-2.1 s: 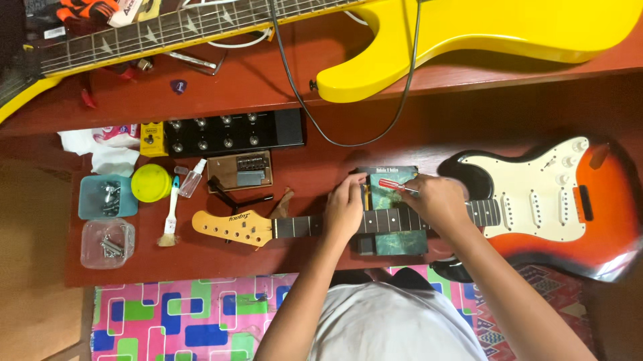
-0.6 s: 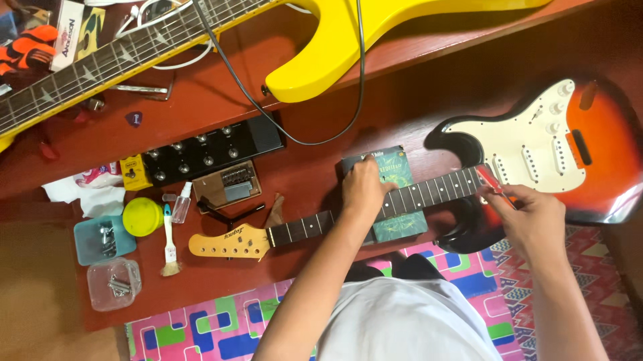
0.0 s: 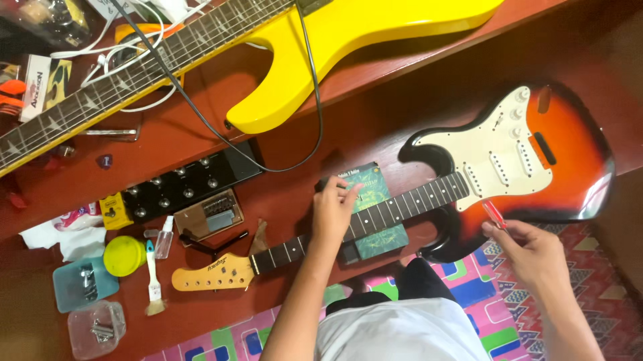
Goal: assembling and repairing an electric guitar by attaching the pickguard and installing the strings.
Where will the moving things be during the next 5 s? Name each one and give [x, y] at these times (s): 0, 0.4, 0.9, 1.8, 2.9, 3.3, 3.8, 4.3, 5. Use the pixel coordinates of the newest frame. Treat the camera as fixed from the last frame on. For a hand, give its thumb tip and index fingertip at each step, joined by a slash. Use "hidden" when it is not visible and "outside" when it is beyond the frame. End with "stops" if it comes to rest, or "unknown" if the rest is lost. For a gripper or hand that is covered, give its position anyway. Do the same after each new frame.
red-handled screwdriver: [500, 221] [491, 198] [469, 197] [471, 192] [519, 207] [521, 205] [519, 204] [511, 199] [512, 196]
small pickguard screw: [359, 195] [404, 201] [463, 211] [464, 203] [465, 208] [463, 207] [462, 208] [462, 208] hidden
left hand: [361, 186]/[348, 189] [414, 204]/[411, 207] [467, 215]/[465, 210] [462, 212]/[464, 204] [462, 209]/[463, 208] [461, 209]/[463, 206] [462, 215]/[464, 209] [461, 214]/[464, 209] [531, 195]/[535, 186]
right hand: [485, 228]/[485, 230] [487, 210]/[486, 215] [474, 207]/[474, 216] [473, 205]/[476, 206] [514, 204]/[506, 220] [516, 202]/[509, 218] [510, 201]/[502, 213] [492, 201]/[495, 208] [485, 210]/[491, 214]

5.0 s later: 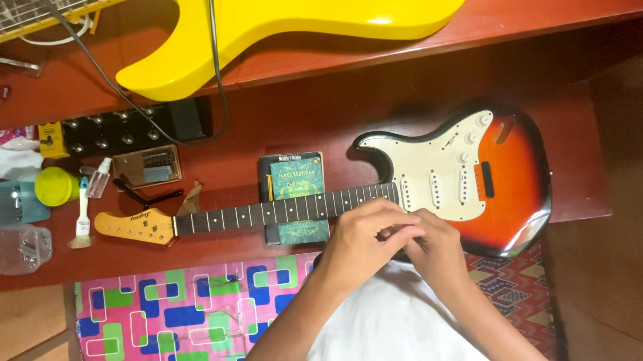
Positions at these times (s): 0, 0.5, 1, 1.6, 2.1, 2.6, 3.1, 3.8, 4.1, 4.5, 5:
red-handled screwdriver: [422, 221] [423, 219] [428, 225] [417, 221] [392, 213] [366, 205] [340, 196] [250, 215] [257, 202] [404, 211] [523, 182]
small pickguard screw: hidden hidden hidden hidden hidden hidden hidden [297, 186] [304, 187] [429, 215] [552, 186]
left hand: [416, 230]/[421, 223] [410, 220]/[414, 211] [420, 227]/[421, 219] [417, 234]/[401, 199] [397, 228]/[401, 215] [406, 232]/[406, 216] [338, 206]/[349, 188] [250, 219]/[254, 206] [263, 205]/[266, 191] [425, 217]/[433, 216] [546, 181]/[546, 189]
right hand: [396, 228]/[400, 234] [403, 218]/[413, 217] [407, 224]/[420, 229] [413, 233]/[417, 202] [388, 230]/[413, 219] [415, 235]/[418, 226] [392, 189]/[396, 197] [302, 193]/[306, 187] [304, 194]/[309, 192] [427, 219]/[431, 229] [559, 192]/[564, 191]

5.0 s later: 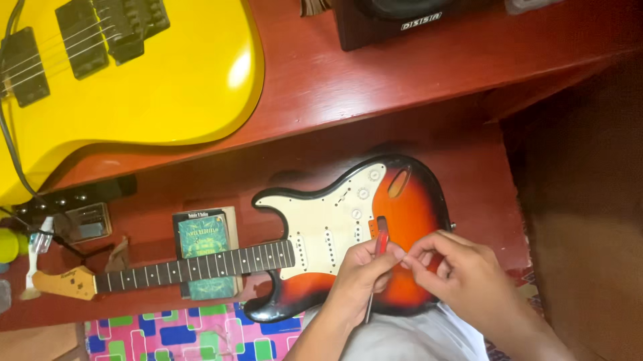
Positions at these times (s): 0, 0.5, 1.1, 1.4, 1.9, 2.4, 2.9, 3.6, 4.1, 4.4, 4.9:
red-handled screwdriver: [380, 253] [344, 268] [244, 274] [245, 261] [241, 259] [229, 273] [303, 264] [326, 250] [327, 250] [333, 243] [406, 222]
small pickguard screw: [404, 260] [354, 272] hidden hidden hidden hidden [367, 187] [364, 185] [369, 186] [366, 187] [355, 190]
left hand: [401, 252]/[403, 260] [359, 256]/[357, 266] [244, 287]/[245, 251] [247, 276]/[244, 243] [243, 279]/[244, 250] [231, 293]/[232, 264] [301, 275]/[304, 248] [331, 253]/[332, 234] [334, 252]/[336, 233] [333, 250]/[339, 225] [371, 224]/[373, 214]
right hand: [410, 266]/[414, 266] [366, 278]/[365, 267] [263, 237]/[264, 233] [264, 235]/[264, 232] [256, 242]/[258, 237] [264, 250]/[268, 244] [375, 186]/[379, 188] [369, 184]/[377, 186] [372, 186]/[377, 182] [372, 188]/[374, 180] [406, 223]/[396, 219]

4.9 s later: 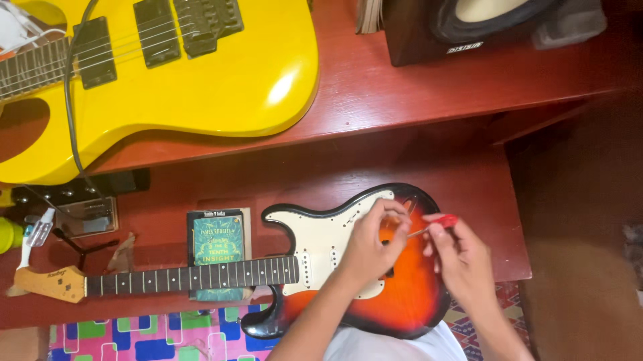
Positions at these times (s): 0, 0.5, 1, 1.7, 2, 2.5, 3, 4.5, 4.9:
red-handled screwdriver: [434, 226] [430, 192] [428, 192] [420, 192] [419, 191] [416, 187] [421, 192] hidden hidden
left hand: [405, 224]/[406, 216] [389, 199]/[387, 194] [389, 199]/[390, 192] [390, 199]/[391, 192] [390, 200]/[391, 192] [373, 194]/[387, 178] [421, 190]/[429, 180] [406, 203]/[409, 196] [405, 203]/[407, 201]
right hand: [435, 227]/[423, 223] [439, 193]/[433, 185] [437, 193]/[431, 185] [423, 194]/[423, 187] [420, 193]/[425, 188] [399, 189]/[422, 197] [410, 195]/[408, 195] [410, 207]/[416, 195] [404, 204]/[420, 204]

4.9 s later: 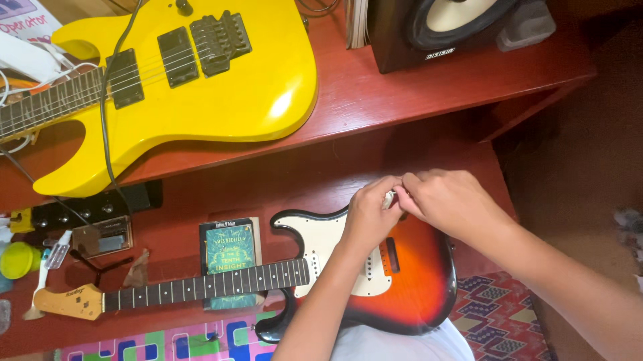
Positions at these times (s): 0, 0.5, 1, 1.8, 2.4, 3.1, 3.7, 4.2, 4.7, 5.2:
red-handled screwdriver: hidden hidden hidden [339, 229] [229, 293] hidden hidden [204, 304] [204, 320] [197, 333]
sunburst electric guitar: [303, 272] [303, 272] [303, 272] [303, 272] [287, 272] [292, 272] [293, 269] [298, 271] [304, 278] [294, 288]
stack of books with green cover: [230, 264] [230, 264] [230, 264] [230, 264] [230, 264] [230, 264] [226, 266] [233, 266] [234, 281] [225, 285]
left hand: [405, 195]/[406, 193] [409, 195]/[412, 196] [415, 196]/[414, 186] [343, 236]/[352, 215] [235, 300]/[235, 270] [226, 297]/[207, 305] [256, 300]/[201, 298] [261, 300]/[211, 301] [261, 315]/[208, 314] [248, 328]/[195, 319]
right hand: [404, 196]/[418, 196] [406, 193]/[423, 195] [415, 192]/[427, 194] [390, 221]/[389, 194] [260, 293]/[274, 263] [257, 302]/[248, 241] [259, 299]/[240, 251] [257, 305]/[249, 269] [261, 313]/[250, 274] [211, 289]/[229, 266]

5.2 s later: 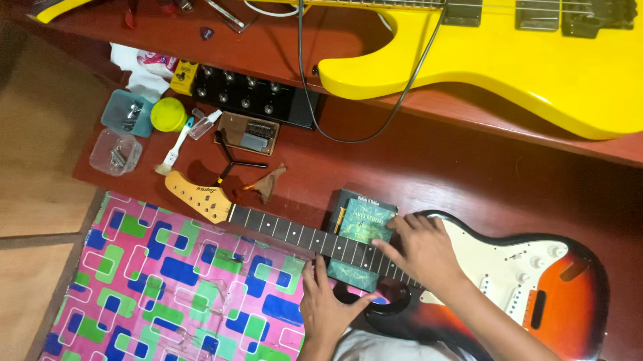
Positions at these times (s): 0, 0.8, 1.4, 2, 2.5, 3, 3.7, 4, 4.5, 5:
red-handled screwdriver: [315, 269] [301, 284] [308, 288] [352, 290] [362, 284] [477, 281] [486, 248] [483, 245] [479, 242] [469, 236]
sunburst electric guitar: [420, 277] [437, 283] stops
small pickguard screw: hidden hidden [376, 220] [439, 217] [437, 218] [441, 220] [439, 222] [438, 222] [438, 221] [446, 220]
left hand: [379, 294]/[319, 256] [340, 304]/[305, 270] [343, 307]/[314, 276] [387, 307]/[363, 282] [360, 287]/[368, 274] [466, 287]/[471, 276] [434, 226]/[437, 222] [434, 226]/[437, 223] [433, 226]/[436, 223] [430, 207]/[441, 205]
right hand: [373, 243]/[392, 229] [373, 225]/[375, 226] [379, 228]/[382, 231] [435, 219]/[444, 225] [432, 220]/[442, 226] [465, 282]/[450, 270] [489, 248]/[481, 242] [485, 244]/[478, 239] [480, 241]/[475, 236] [453, 232]/[472, 243]

